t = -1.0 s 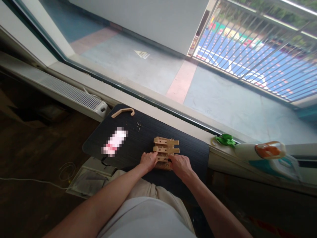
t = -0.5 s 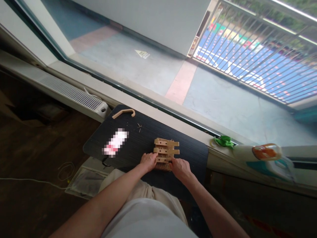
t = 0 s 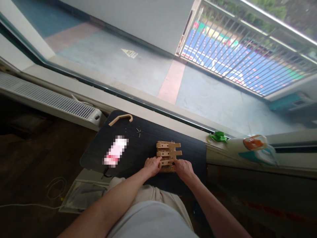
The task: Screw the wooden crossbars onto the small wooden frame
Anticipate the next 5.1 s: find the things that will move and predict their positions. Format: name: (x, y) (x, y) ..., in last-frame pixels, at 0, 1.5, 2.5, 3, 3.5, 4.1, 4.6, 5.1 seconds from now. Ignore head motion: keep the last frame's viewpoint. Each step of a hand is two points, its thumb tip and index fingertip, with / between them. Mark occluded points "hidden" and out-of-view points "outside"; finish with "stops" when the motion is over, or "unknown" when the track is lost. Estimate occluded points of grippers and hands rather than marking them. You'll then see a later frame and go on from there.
left hand: (159, 165)/(161, 161) (166, 165)/(167, 164) (165, 161)/(165, 162) stops

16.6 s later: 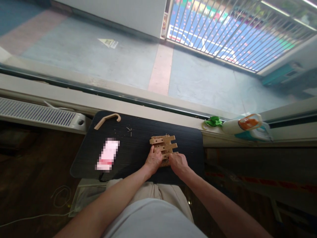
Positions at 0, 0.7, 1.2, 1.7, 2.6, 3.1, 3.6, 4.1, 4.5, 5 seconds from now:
left hand: (161, 157)/(162, 157) (157, 162)/(160, 160) (154, 164)/(155, 157) (154, 161)/(157, 156) stops

